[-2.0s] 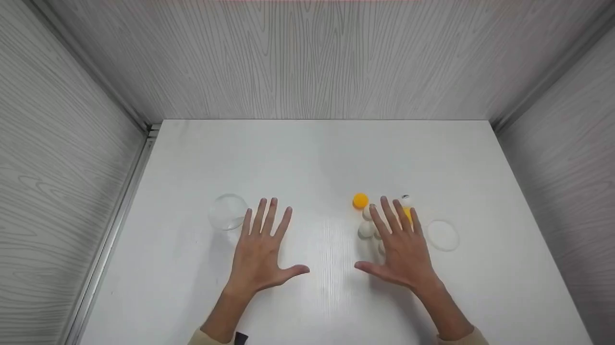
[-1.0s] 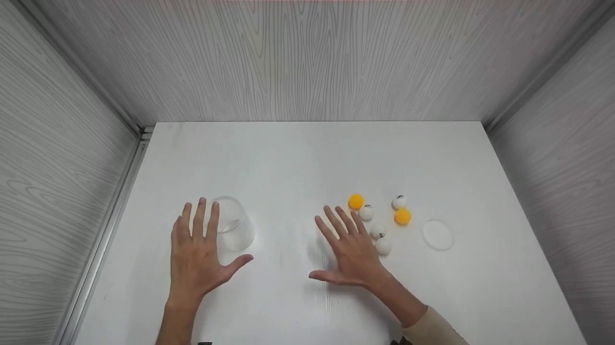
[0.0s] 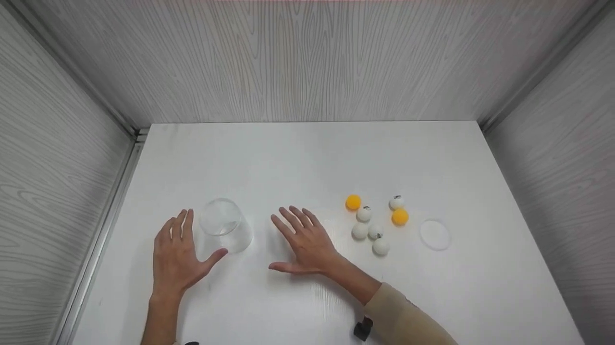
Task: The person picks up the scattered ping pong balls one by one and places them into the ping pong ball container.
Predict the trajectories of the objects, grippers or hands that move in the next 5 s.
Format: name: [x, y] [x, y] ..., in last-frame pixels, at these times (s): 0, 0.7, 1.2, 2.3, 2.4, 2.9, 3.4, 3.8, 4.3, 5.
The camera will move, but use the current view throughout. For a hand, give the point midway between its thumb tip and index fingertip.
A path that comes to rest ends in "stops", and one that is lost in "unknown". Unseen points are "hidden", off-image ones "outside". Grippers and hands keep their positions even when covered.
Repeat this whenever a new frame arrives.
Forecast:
clear plastic container: [226, 225] [226, 225] [225, 224] [234, 224] [236, 224] [242, 225] [251, 227] [259, 228] [268, 228] [280, 227]
left hand: [205, 225] [210, 222] [212, 222] [225, 221] [226, 222] [232, 222] [241, 224] [248, 225] [257, 226] [269, 227]
right hand: [268, 236] [249, 226] [241, 223] [245, 220] [247, 220] [254, 222] [262, 223] [270, 225] [280, 226] [290, 226]

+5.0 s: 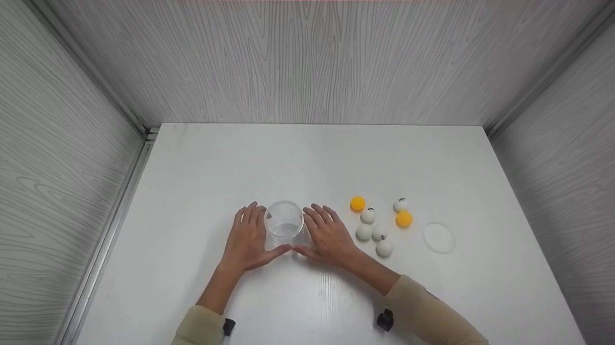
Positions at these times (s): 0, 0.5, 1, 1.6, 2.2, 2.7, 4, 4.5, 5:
clear plastic container: [285, 226] [293, 225] [299, 226] stops
left hand: [274, 225] [282, 223] [288, 222] stops
right hand: [294, 226] [302, 224] [307, 224] [316, 222] [332, 206] [347, 193] [351, 194] stops

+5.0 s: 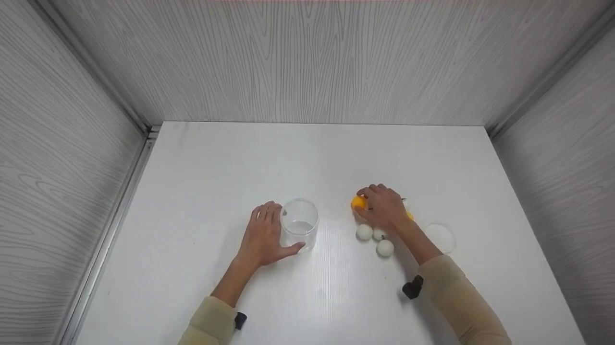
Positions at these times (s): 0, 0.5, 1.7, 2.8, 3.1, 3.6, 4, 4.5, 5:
orange ping pong ball: [358, 203] [359, 203] [357, 198] [352, 197] [349, 197] [344, 198] [334, 201] [319, 207] [310, 208]
right hand: [353, 196] [353, 197] [352, 192] [347, 192] [344, 191] [338, 193] [329, 197] [313, 202] [305, 204]

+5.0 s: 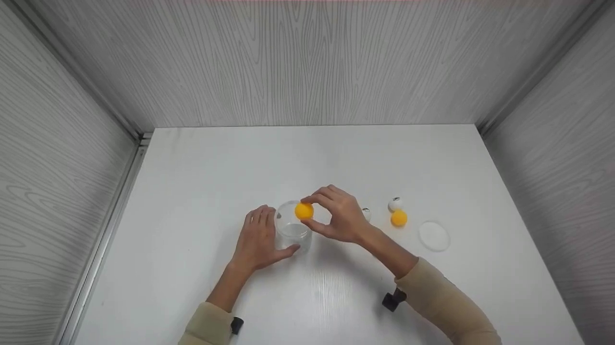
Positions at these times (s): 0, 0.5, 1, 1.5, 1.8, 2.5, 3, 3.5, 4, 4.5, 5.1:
orange ping pong ball: [304, 211] [297, 214] [294, 219] [300, 231] stops
right hand: [299, 206] [292, 209] [287, 211] [292, 209] [303, 204] [325, 201] [336, 203] [348, 206] [357, 207] stops

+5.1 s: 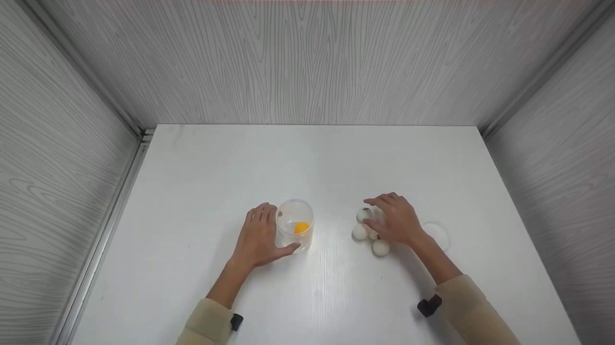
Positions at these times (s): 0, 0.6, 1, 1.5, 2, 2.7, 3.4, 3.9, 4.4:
white ping pong ball: [364, 216] [364, 216] [363, 215] [363, 214] [363, 212] [362, 208] [359, 205] [355, 205] [349, 204]
right hand: [360, 207] [360, 207] [359, 208] [357, 208] [358, 206] [356, 201] [352, 200] [348, 200] [343, 199]

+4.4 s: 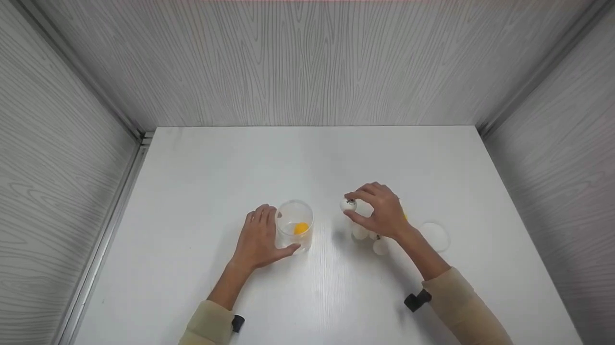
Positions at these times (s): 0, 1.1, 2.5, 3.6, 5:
white ping pong ball: [348, 204] [326, 205] [299, 211] [294, 215] [289, 233]
right hand: [341, 200] [319, 200] [294, 207] [288, 210] [304, 204]

